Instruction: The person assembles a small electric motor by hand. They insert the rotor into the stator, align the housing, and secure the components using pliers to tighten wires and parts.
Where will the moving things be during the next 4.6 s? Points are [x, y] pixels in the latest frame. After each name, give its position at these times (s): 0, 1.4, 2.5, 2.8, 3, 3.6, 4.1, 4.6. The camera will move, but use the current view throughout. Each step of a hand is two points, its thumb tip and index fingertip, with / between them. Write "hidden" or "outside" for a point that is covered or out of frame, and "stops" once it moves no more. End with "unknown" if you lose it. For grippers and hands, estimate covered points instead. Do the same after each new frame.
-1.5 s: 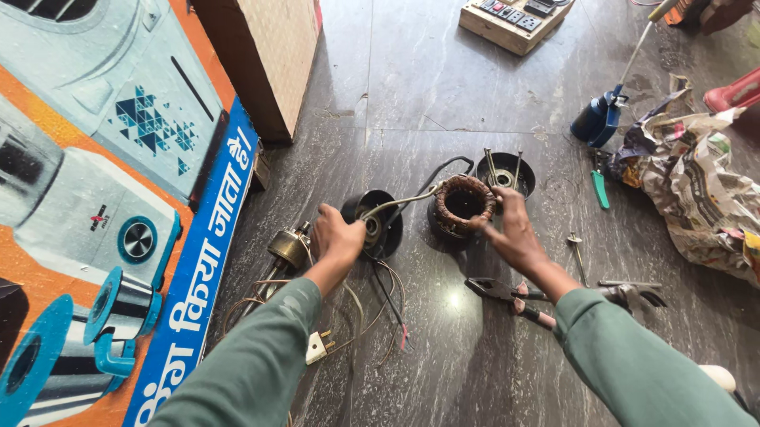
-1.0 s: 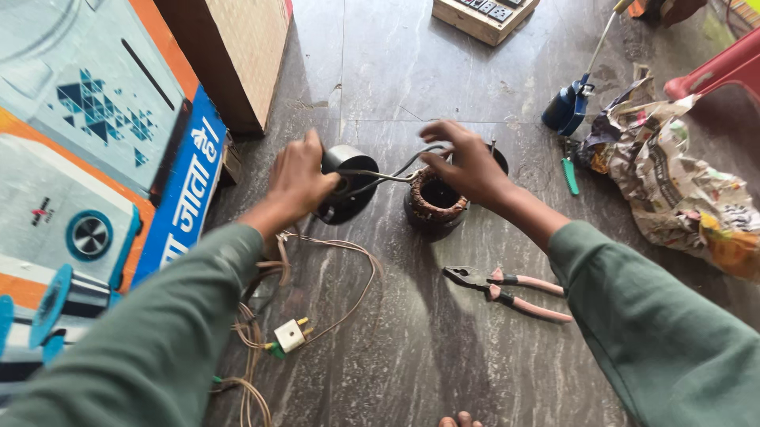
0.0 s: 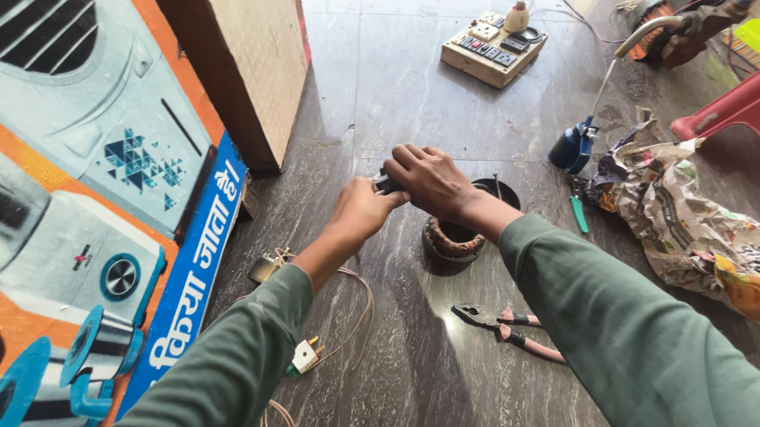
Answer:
black motor end cover with silver top: [389, 184] [423, 177] [443, 161] [454, 168] [455, 165] [475, 163] [483, 171] [478, 174]
black power cable: hidden [396, 179] hidden hidden hidden hidden [472, 124] [480, 70]
grey sleeved lead wire: hidden [386, 209] [424, 228] [432, 244] [433, 248] [456, 249] [567, 134] [567, 134]
left hand: [407, 193]/[383, 204] [379, 172]/[367, 184] [429, 137]/[434, 166] [437, 156]/[431, 186] [442, 156]/[436, 182] [459, 163]/[455, 193] [473, 147]/[467, 120] [472, 249]/[498, 218]
right hand: [392, 183]/[395, 166] [439, 163]/[441, 155] [437, 201]/[435, 124] [452, 205]/[453, 129] [455, 205]/[463, 129] [470, 202]/[489, 125] [467, 179]/[513, 131] [461, 139]/[497, 154]

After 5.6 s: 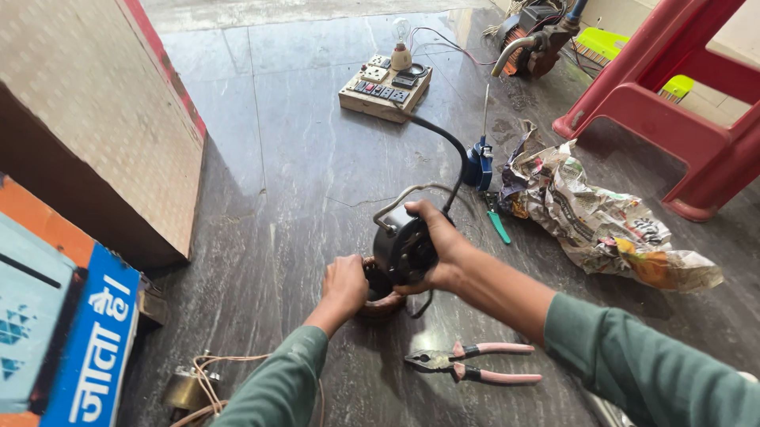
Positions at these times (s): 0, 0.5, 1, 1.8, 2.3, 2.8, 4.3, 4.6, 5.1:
black motor end cover with silver top: [404, 244] [412, 255] [406, 244] [409, 237] [418, 249] [398, 242] [388, 265] [375, 272] [368, 273]
stator with copper windings: [380, 291] [378, 330] stops
black power cable: [451, 140] [500, 173] [474, 164] [484, 186] [502, 215] [428, 291] [426, 311] [415, 328] [417, 299]
left hand: [355, 274]/[359, 269] [427, 306]/[377, 239] [430, 285]/[362, 221] [432, 286]/[397, 199] [411, 306]/[443, 224] [428, 277]/[409, 219] [419, 299]/[442, 271] [397, 317]/[421, 279] [396, 298]/[415, 262]
right hand: [409, 206]/[394, 237] [429, 209]/[393, 243] [431, 249]/[432, 257] [426, 272]/[442, 259] [467, 268]/[462, 247] [417, 255]/[429, 254] [431, 316]/[445, 336] [428, 341]/[449, 358] [423, 304]/[450, 324]

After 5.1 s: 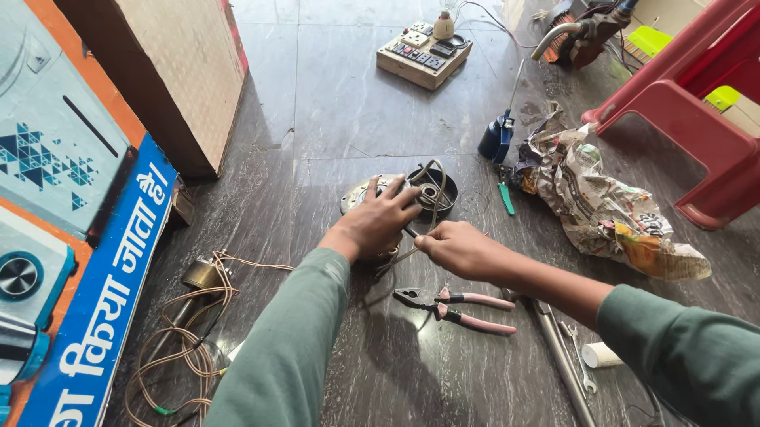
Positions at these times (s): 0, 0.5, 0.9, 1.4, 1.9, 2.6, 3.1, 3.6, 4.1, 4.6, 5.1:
black motor end cover with silver top: [373, 209] [374, 211] [379, 212] [370, 227] [364, 227] [374, 220] [378, 221] [382, 229] [378, 232] [385, 238] [374, 237]
black power cable: [412, 234] [490, 237] [481, 264] [445, 299] [453, 299] [369, 239] [432, 298] [447, 297] [435, 324] [432, 345] [432, 331]
left hand: [395, 236]/[418, 207] [400, 230]/[418, 211] [399, 244]/[418, 232] [382, 268]/[401, 251] [366, 267]/[391, 239] [372, 243]/[363, 177] [383, 254]/[392, 188] [385, 261]/[406, 221] [386, 257]/[404, 234] [384, 273]/[405, 250] [376, 275]/[377, 196]
right hand: [416, 237]/[438, 261] [407, 236]/[403, 245] [398, 247]/[402, 258] [381, 273]/[382, 290] [372, 277]/[374, 292] [369, 238]/[380, 252] [379, 242]/[382, 258] [384, 251]/[391, 270] [377, 256]/[382, 268] [373, 279]/[378, 288] [372, 267]/[384, 285]

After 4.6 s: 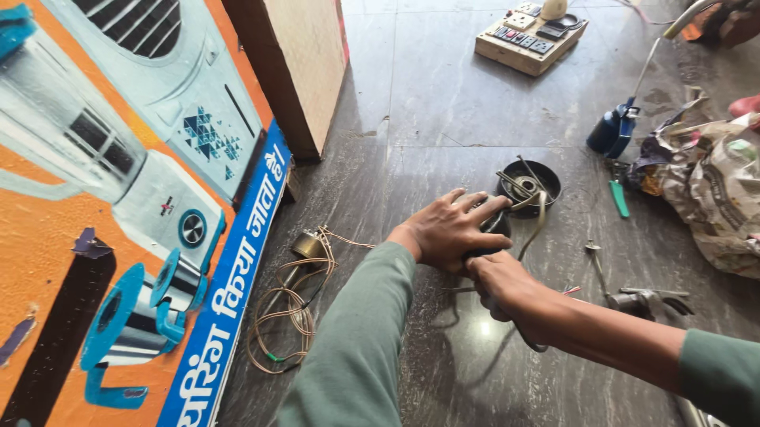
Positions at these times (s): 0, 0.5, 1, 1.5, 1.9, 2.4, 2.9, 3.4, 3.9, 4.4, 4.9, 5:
black motor end cover with silver top: [484, 228] [473, 226] [484, 221] [473, 235] [459, 221] [471, 210] [467, 221] [480, 223] [486, 238] [488, 233] [494, 238] [494, 226]
black power cable: [531, 344] [536, 331] [542, 321] [561, 283] [565, 274] [556, 283] [514, 340] [519, 355] [538, 344] [582, 284] [556, 322] [556, 322]
grey sleeved lead wire: [541, 211] [541, 211] [541, 211] [541, 211] [541, 211] [541, 211] [541, 211] [541, 211] [541, 211] [541, 211] [566, 246] [571, 226]
left hand: [479, 264]/[506, 242] [472, 265]/[478, 184] [481, 266]/[507, 192] [473, 274]/[507, 228] [483, 260]/[503, 243] [470, 253]/[496, 243] [474, 261]/[492, 249] [488, 272]/[501, 258] [492, 285]/[528, 218] [482, 276]/[511, 198] [496, 285]/[516, 205] [499, 271]/[512, 194]
right hand: [469, 268]/[475, 278] [468, 256]/[481, 276] [483, 247]/[478, 271] [479, 264]/[481, 286] [478, 258]/[479, 269] [473, 253]/[479, 277] [471, 268]/[471, 282] [479, 277]/[488, 290] [490, 273]/[499, 292] [504, 261]/[511, 288] [540, 210]/[529, 199] [541, 189]/[531, 182]

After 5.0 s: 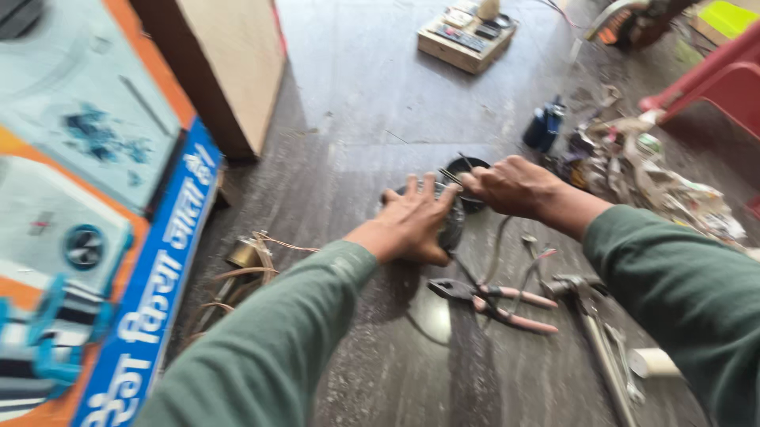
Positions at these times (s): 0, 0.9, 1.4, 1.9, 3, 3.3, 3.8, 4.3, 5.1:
black motor end cover with silver top: [435, 222] [424, 225] [430, 221] [432, 231] [437, 223] [435, 229] [428, 233] [412, 231] [406, 228]
black power cable: [499, 310] [499, 310] [499, 310] [499, 310] [499, 310] [499, 310] [499, 310] [498, 297] [535, 266]
grey sleeved lead wire: [505, 219] [495, 203] [512, 217] [525, 189] [514, 177] [512, 179] [515, 196] stops
left hand: [440, 267]/[450, 189] [443, 272]/[439, 193] [442, 265]/[447, 192] [441, 277]/[450, 200] [466, 256]/[437, 195] [469, 257]/[435, 197] [450, 270]/[442, 211] [430, 268]/[430, 200] [430, 258]/[423, 195]
right hand: [478, 183]/[469, 176] [483, 174]/[486, 173] [497, 181]/[501, 182] [469, 210]/[467, 204] [460, 190]/[462, 184] [457, 195]/[462, 189] [457, 244]/[470, 232] [470, 295]/[464, 297] [461, 193]/[453, 228]

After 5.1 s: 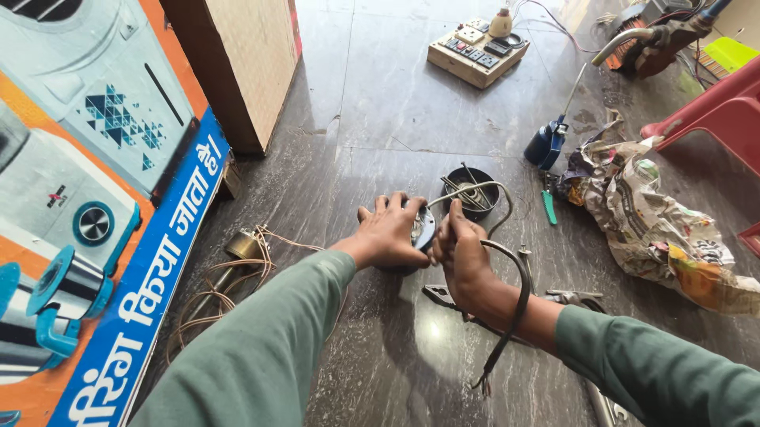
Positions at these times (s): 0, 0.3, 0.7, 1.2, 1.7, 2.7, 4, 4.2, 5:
black motor end cover with silver top: [404, 232] [404, 235] [396, 230] [397, 229] [399, 227] [403, 224] [389, 219] [392, 222] [398, 228]
black power cable: [526, 275] [528, 267] [527, 266] [518, 300] [475, 335] [421, 347] [425, 363] [430, 361] [448, 383]
left hand: [425, 264]/[422, 202] [426, 269]/[424, 206] [438, 258]/[442, 212] [437, 258]/[441, 238] [434, 251]/[436, 249] [416, 264]/[425, 265] [410, 250]/[433, 242] [405, 246]/[440, 203] [401, 266]/[389, 192]
right hand: [460, 202]/[450, 236] [461, 195]/[457, 231] [453, 191]/[451, 230] [433, 230]/[438, 266] [389, 271]/[401, 295] [380, 304]/[390, 308] [393, 309]/[399, 310] [394, 304]/[402, 305] [393, 332]/[405, 319]

